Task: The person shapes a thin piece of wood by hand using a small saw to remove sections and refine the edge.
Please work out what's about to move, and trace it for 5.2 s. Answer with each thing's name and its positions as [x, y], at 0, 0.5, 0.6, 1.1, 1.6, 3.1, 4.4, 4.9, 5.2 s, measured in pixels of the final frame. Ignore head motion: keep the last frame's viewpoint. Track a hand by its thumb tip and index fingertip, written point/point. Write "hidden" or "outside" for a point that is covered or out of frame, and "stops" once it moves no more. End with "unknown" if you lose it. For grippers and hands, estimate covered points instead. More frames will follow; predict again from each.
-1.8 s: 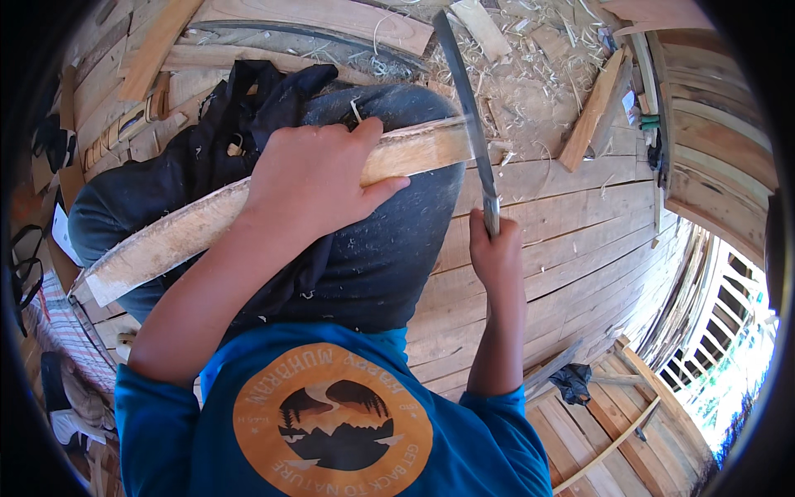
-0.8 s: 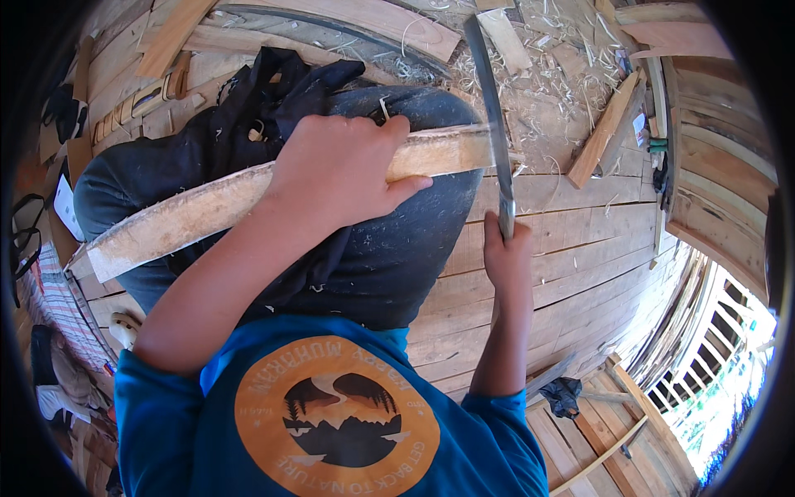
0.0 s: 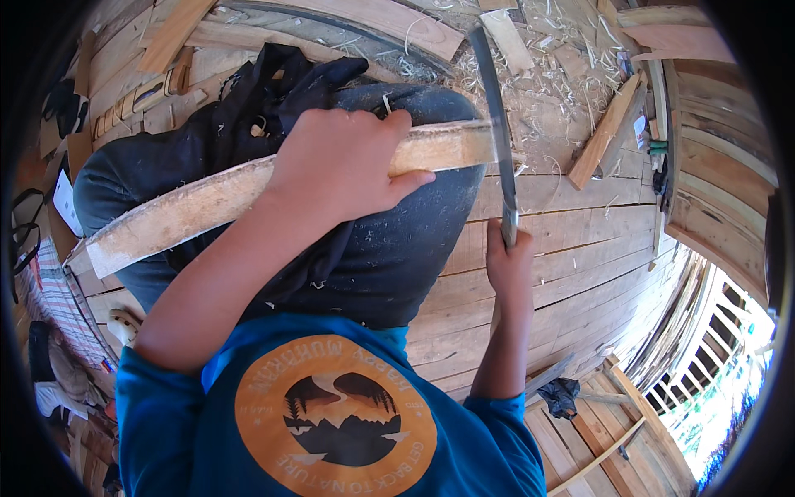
narrow hand saw: [506, 168] [501, 169] [503, 144] [506, 223] [504, 159] [504, 137] [511, 230] [506, 156] [517, 228]
right hand: [492, 222]/[495, 250] [482, 223]/[481, 252] [485, 198]/[484, 228] [497, 268]/[497, 295] [494, 213]/[495, 241] [492, 187]/[495, 218] [500, 276]/[500, 301] [500, 210]/[504, 240] [507, 274]/[509, 301]

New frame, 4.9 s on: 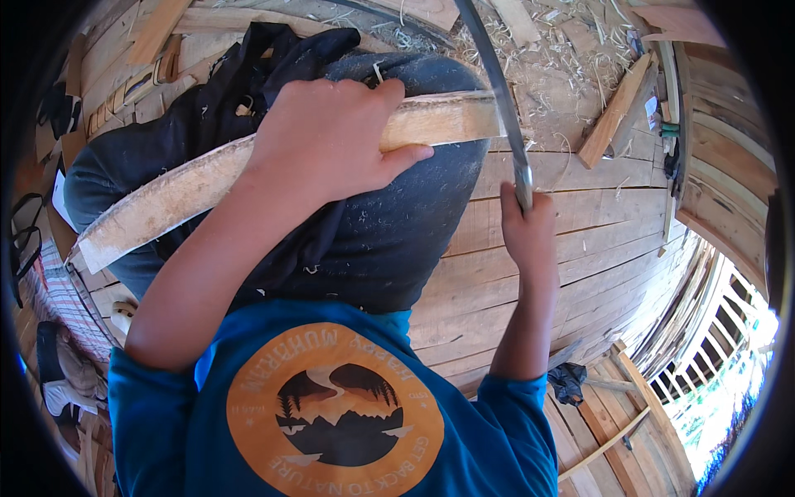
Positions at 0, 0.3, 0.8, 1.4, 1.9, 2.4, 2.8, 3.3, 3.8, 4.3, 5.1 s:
long thin wood strip with bark edge: [238, 163] [238, 163] [241, 163] [247, 161] [237, 162] [250, 174] [251, 168] [240, 147] stops
narrow hand saw: [513, 130] [526, 208] [520, 140] [520, 102] [533, 213] [516, 137] [519, 127] [534, 155] [540, 170] [524, 106] [523, 110]
left hand: [417, 151]/[377, 102] [416, 151]/[379, 102] [416, 149]/[378, 107] [423, 148]/[387, 109] [418, 148]/[385, 106] [419, 168]/[387, 123] [419, 162]/[384, 122] [420, 129]/[382, 89] [420, 125]/[380, 87] stops
right hand: [507, 188]/[512, 220] [515, 257]/[517, 285] [509, 199]/[514, 229] [508, 171]/[513, 204] [516, 263]/[519, 290] [504, 195]/[511, 228] [501, 190]/[506, 225] [519, 213]/[525, 248] [523, 225]/[530, 256] [513, 165]/[523, 199] [513, 168]/[522, 200]

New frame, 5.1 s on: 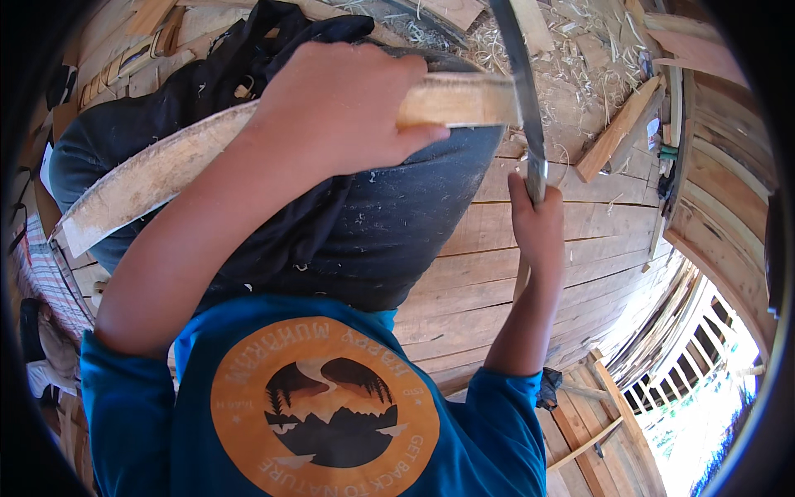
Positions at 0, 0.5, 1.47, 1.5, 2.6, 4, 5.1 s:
narrow hand saw: [530, 119] [537, 158] [532, 117] [533, 122] [536, 180] [533, 183] [536, 150]
right hand: [514, 177]/[519, 209] [519, 216]/[523, 248] [515, 178]/[522, 212] [516, 180]/[522, 214] [526, 236]/[530, 266] [522, 239]/[525, 269] [527, 210]/[533, 242]

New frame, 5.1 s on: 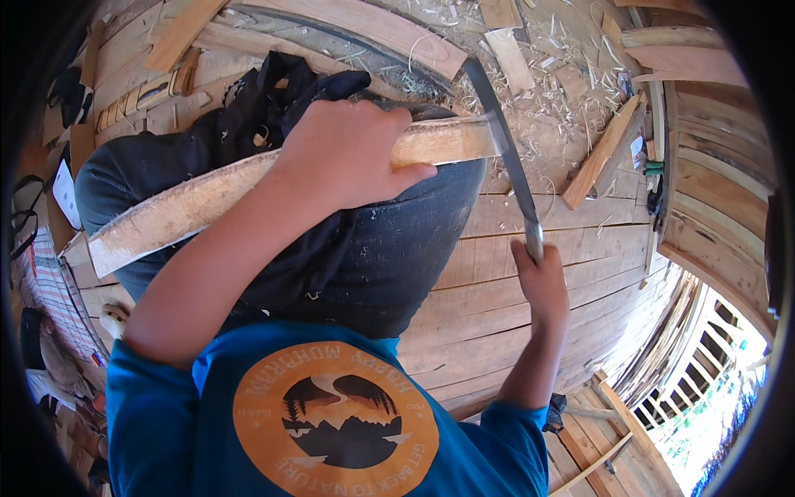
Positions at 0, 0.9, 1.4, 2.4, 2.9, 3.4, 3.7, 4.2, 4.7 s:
narrow hand saw: [520, 186] [530, 227] [530, 203] [535, 221] [527, 190] [509, 138] [534, 212] [514, 150] [510, 159]
right hand: [515, 241]/[523, 270] [518, 279]/[522, 304] [520, 254]/[525, 279] [520, 270]/[525, 296] [513, 245]/[521, 273] [504, 190]/[511, 217] [520, 263]/[526, 290] [506, 206]/[516, 236] [502, 208]/[508, 238]

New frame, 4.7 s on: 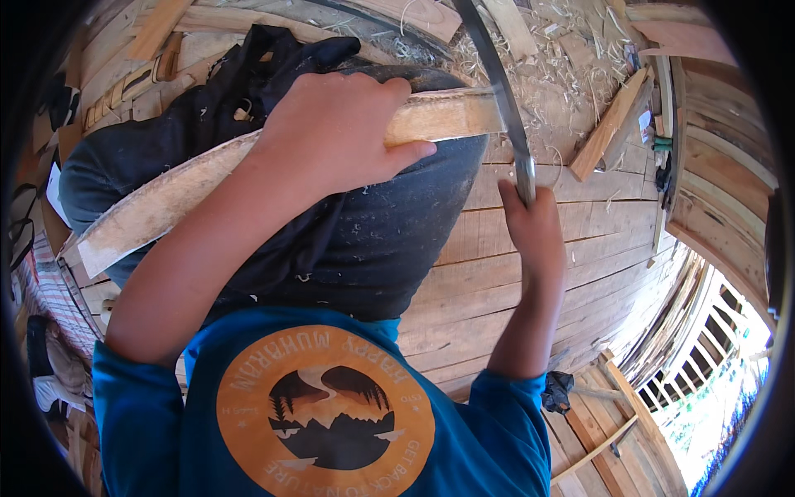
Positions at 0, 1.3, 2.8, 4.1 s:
narrow hand saw: [514, 127] [528, 147] [522, 123] [512, 108]
left hand: [422, 146]/[380, 108] [425, 142]/[389, 100] [424, 139]/[385, 100] [427, 137]/[388, 89]
right hand: [506, 180]/[514, 211] [520, 202]/[531, 230] [505, 170]/[515, 205] [509, 162]/[518, 194]

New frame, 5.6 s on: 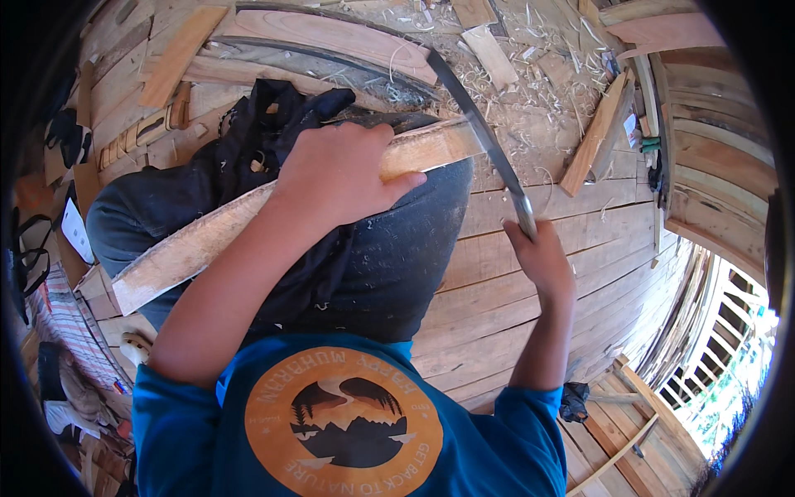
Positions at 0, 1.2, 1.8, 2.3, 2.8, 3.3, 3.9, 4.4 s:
long thin wood strip with bark edge: [252, 209] [226, 238] [221, 201] [234, 199] [238, 201] [257, 192] [269, 187] [289, 188]
narrow hand saw: [506, 170] [523, 170] [498, 160] [467, 224] [470, 233] [489, 210] [493, 194] [500, 196]
left hand: [415, 183]/[373, 152] [332, 213]/[359, 187] [360, 213]/[345, 163] [381, 211]/[354, 167] [386, 212]/[353, 169] [419, 200]/[379, 158] [430, 195]/[389, 154] [437, 209]/[394, 173]
right hand: [507, 221]/[518, 247] [506, 237]/[475, 244] [491, 233]/[463, 233] [479, 275]/[459, 282] [479, 281]/[464, 297] [501, 260]/[488, 281] [505, 243]/[494, 265] [508, 249]/[492, 272]

